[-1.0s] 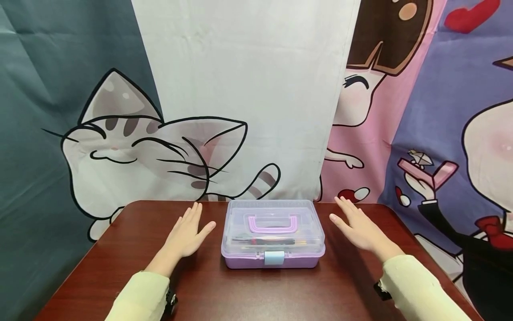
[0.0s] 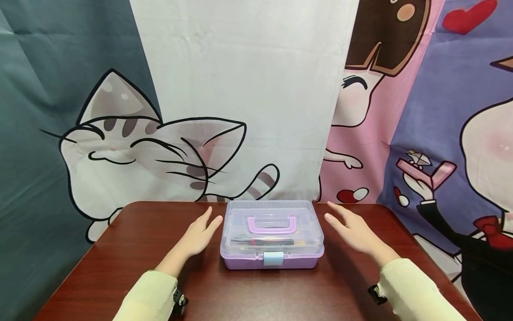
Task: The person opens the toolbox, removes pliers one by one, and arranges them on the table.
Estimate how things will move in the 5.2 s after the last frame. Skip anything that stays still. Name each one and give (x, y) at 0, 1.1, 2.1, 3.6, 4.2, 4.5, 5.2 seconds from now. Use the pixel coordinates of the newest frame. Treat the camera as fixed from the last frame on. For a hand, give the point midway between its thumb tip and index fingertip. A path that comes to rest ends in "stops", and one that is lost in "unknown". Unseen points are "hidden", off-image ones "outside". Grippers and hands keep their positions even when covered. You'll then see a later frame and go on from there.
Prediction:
left hand: (214, 212) (229, 219) (228, 220) (228, 221) (228, 221) (230, 222) (231, 215)
right hand: (327, 210) (319, 214) (303, 225) (284, 262) (277, 263) (277, 262) (275, 250)

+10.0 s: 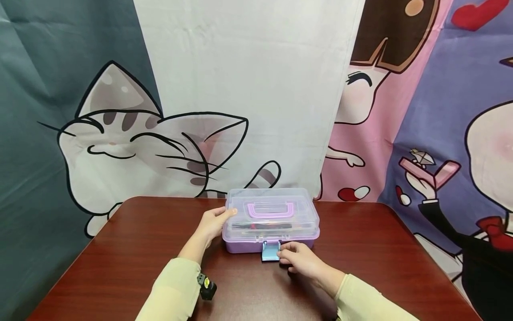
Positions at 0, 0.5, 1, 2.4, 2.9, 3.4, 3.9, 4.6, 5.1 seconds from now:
left hand: (230, 210) (230, 209) (228, 209) (230, 224) (234, 225) (234, 225) (232, 229) (232, 232) (230, 234)
right hand: (278, 253) (279, 252) (283, 245) (309, 216) (305, 223) (308, 225) (309, 231) (311, 234) (311, 238)

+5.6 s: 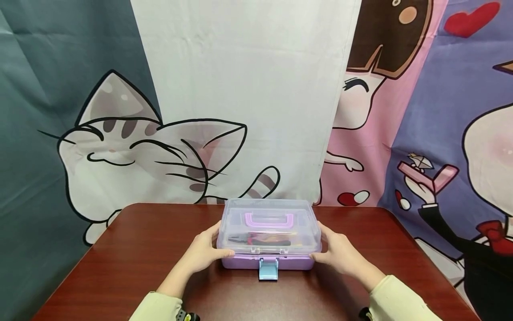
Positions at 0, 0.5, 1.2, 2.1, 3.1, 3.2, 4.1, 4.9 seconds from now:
left hand: (230, 236) (226, 231) (226, 224) (226, 217) (226, 209) (226, 209) (227, 201) (224, 195)
right hand: (310, 238) (313, 232) (315, 229) (314, 222) (314, 214) (315, 213) (313, 206) (313, 199)

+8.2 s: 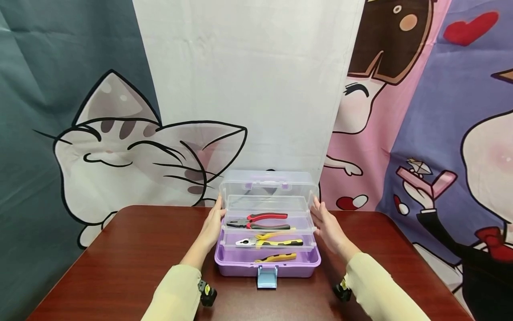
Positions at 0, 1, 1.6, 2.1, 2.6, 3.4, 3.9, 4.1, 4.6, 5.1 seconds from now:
left hand: (220, 202) (218, 205) (218, 206) (219, 207) (218, 210) (219, 211) (219, 212) stops
right hand: (316, 200) (315, 200) (315, 198) (314, 198) (315, 201) (313, 202) (310, 203) (309, 204) stops

